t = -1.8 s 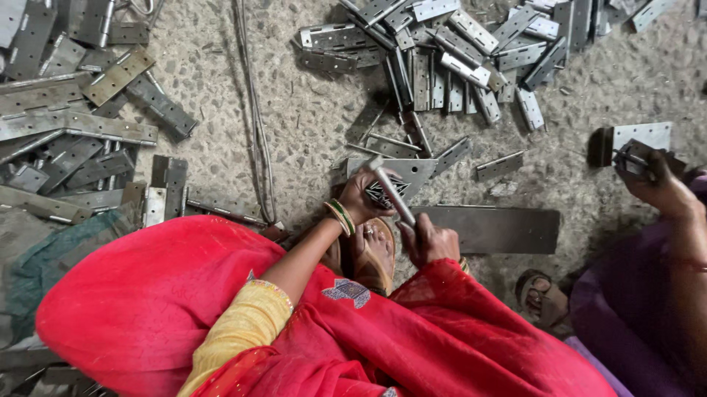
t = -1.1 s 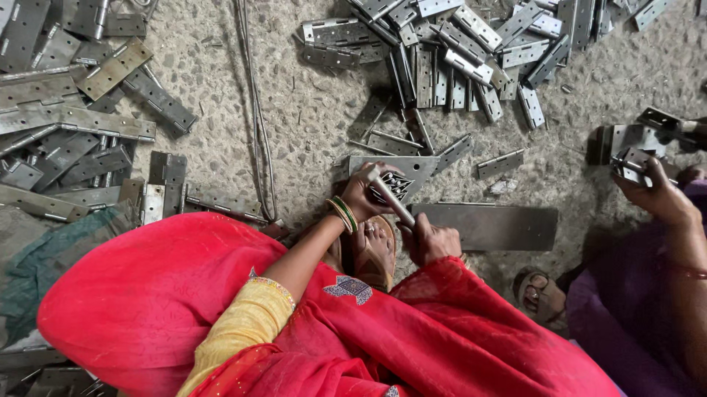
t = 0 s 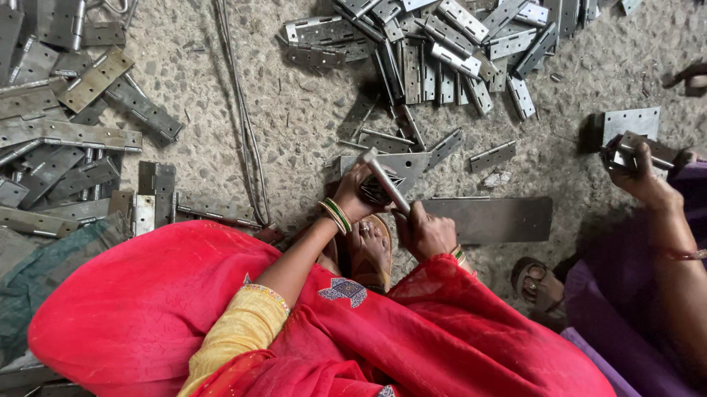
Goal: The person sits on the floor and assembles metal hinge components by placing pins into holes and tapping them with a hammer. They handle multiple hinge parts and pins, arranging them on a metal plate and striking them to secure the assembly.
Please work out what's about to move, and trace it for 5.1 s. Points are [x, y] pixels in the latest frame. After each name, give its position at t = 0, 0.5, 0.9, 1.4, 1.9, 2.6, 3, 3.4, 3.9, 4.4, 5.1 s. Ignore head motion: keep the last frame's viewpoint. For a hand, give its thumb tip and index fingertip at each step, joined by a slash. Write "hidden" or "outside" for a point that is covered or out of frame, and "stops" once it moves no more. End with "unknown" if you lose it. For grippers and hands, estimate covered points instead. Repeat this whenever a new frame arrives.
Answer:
large steel bolt used as a hammer: [388, 185] [391, 192] [400, 196] [411, 197] [408, 189] [425, 185] [408, 188] [405, 188] [382, 188] [391, 195] [393, 183]
right hand: [400, 213]/[417, 216] [594, 137]/[590, 125] [664, 140]/[638, 124] [490, 201]/[501, 204] [404, 216]/[426, 216] [414, 213]/[430, 219] [404, 218]/[418, 218] [402, 217]/[418, 220] [396, 218]/[415, 221] [397, 221]/[417, 224] [398, 212]/[416, 217]

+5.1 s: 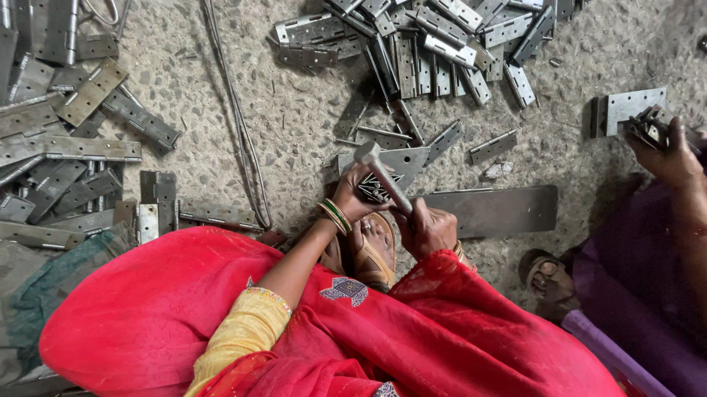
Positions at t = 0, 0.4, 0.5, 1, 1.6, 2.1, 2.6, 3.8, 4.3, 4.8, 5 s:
large steel bolt used as a hammer: [386, 180] [398, 174] [389, 178] [399, 176] [480, 150] stops
bundle of steel hinges: [377, 186] [376, 185] [375, 188] [375, 185] [378, 181] [376, 177] [385, 176] [402, 141] [486, 282] outside outside
left hand: [392, 207]/[387, 170] [391, 204]/[384, 169] [390, 204]/[382, 167] [389, 204]/[384, 170] [397, 203]/[393, 168] [399, 192]/[398, 162] [402, 195]/[400, 162] [311, 176]/[311, 170] [324, 175]/[321, 170] [349, 155]/[346, 155] [353, 141]/[350, 142]
right hand: [393, 209]/[411, 212] [398, 206]/[416, 206] [398, 207]/[418, 210] [398, 203]/[416, 200] [462, 166]/[457, 179] [465, 168]/[475, 159] [431, 179]/[443, 165] [384, 171]/[401, 127] [491, 294]/[499, 272] outside outside

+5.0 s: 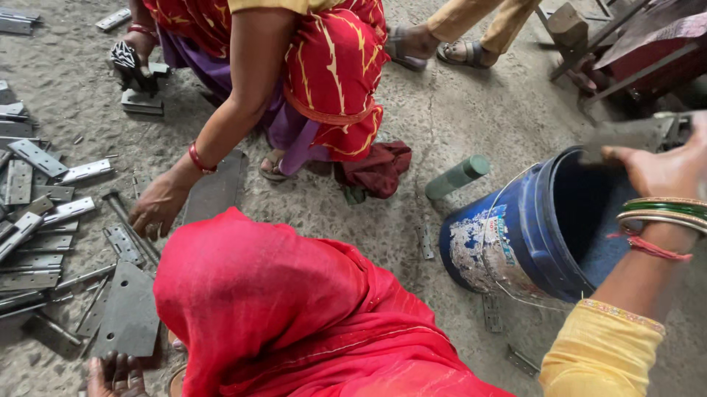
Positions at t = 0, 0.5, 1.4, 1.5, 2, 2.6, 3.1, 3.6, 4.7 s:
steel hinge with pin: hidden hidden hidden hidden [70, 253] [78, 271] [156, 302] [137, 369] [134, 374]
steel hinge with pin: hidden hidden hidden hidden hidden [75, 309] [75, 309] [75, 309] [129, 297]
left hand: [92, 338]/[97, 339] [113, 380]/[110, 386] [153, 360]/[152, 359] [159, 364]/[158, 362] [160, 356]/[160, 357] [153, 352]/[151, 352] [157, 350]/[158, 350] [132, 365]/[141, 372] [131, 367]/[127, 367]
right hand: [609, 152]/[656, 131] [389, 124]/[399, 86] [52, 229]/[23, 226] [54, 229]/[19, 228] [91, 244]/[78, 234] [87, 269]/[84, 266] [172, 287]/[159, 290] [117, 334]/[107, 326] [165, 281]/[133, 290]

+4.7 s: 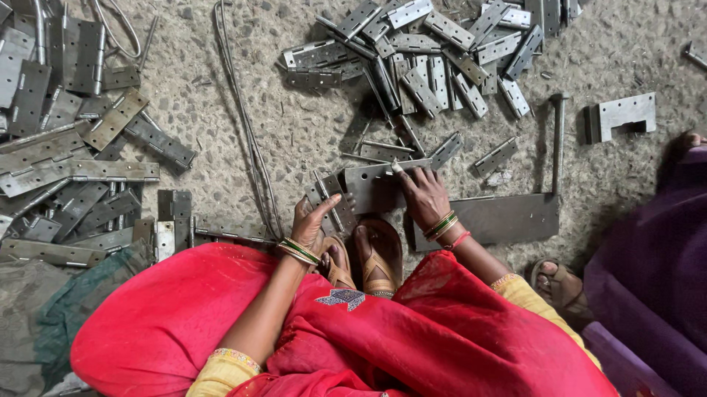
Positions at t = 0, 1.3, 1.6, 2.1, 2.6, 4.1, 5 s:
steel hinge with pin: [395, 173] [398, 183] [383, 183] [352, 201] [347, 205] [321, 207] [327, 203]
steel hinge with pin: hidden hidden hidden hidden hidden [377, 67] [399, 177]
left hand: [335, 201]/[332, 192] [342, 204]/[336, 191] [345, 208]/[337, 193] [349, 208]/[341, 194] [345, 212]/[337, 198] [324, 199]/[324, 192] [334, 200]/[329, 188]
right hand: [408, 191]/[397, 165] [406, 185]/[403, 172] [399, 200]/[392, 172] [359, 218]/[367, 193] [359, 232]/[367, 217] [386, 86]/[381, 76] [408, 186]/[403, 166]

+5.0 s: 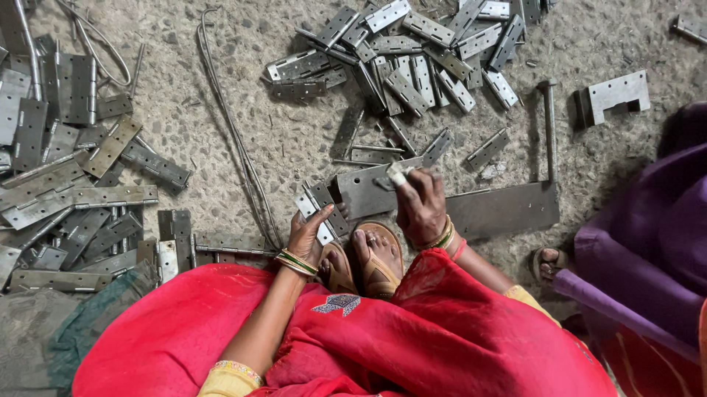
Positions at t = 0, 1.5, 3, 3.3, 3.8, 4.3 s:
steel hinge with pin: [390, 182] [342, 212] [356, 210] [357, 212] [364, 208] [324, 221]
left hand: [329, 210]/[324, 198] [338, 208]/[330, 197] [344, 218]/[337, 207] [345, 219]/[338, 207] [346, 216]/[314, 207] [324, 208]/[327, 199]
right hand: [400, 190]/[393, 171] [347, 233]/[349, 199] [375, 206]/[370, 212] [376, 206]/[370, 213] [380, 206]/[375, 214] [368, 165]/[359, 152]

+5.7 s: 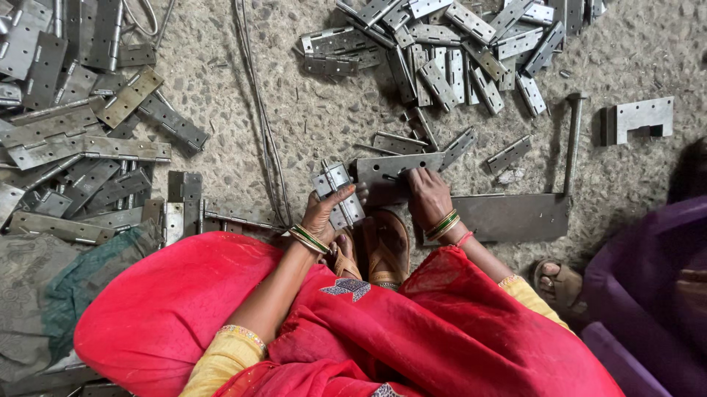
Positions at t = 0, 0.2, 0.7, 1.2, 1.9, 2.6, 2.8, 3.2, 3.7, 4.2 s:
large steel bolt used as a hammer: [573, 144] [573, 144] [573, 144] [573, 144] [573, 144] [573, 144] [573, 144] [573, 144] [585, 125] [584, 121]
steel hinge with pin: [335, 196] [336, 195] [338, 197] [339, 198] [339, 200] [340, 199] [338, 199] [369, 179] [374, 184] [375, 184]
steel hinge with pin: [340, 196] [340, 194] [343, 196] [343, 198] [343, 199] [345, 199] [343, 198] [373, 178] [377, 184] [378, 183]
folded steel hinge with pin: [399, 178] [380, 181] [362, 197] [365, 201] [366, 201] [384, 195] [391, 158] [383, 152] [402, 151] [402, 149]
left hand: [350, 192]/[351, 182] [360, 198]/[353, 184] [359, 197]/[356, 186] [362, 198]/[356, 188] [362, 201]/[356, 188] [358, 196]/[353, 184] [358, 197]/[353, 183] [366, 197]/[366, 170] [367, 202]/[371, 173] [367, 204]/[370, 171]
right hand: [409, 186]/[409, 173] [381, 189]/[388, 178] [375, 209]/[376, 195] [378, 209]/[378, 201] [373, 214]/[380, 204] [394, 202]/[389, 197] [403, 171]/[399, 160] [399, 155]/[384, 145] [566, 142]/[590, 130] [573, 149]/[587, 143]

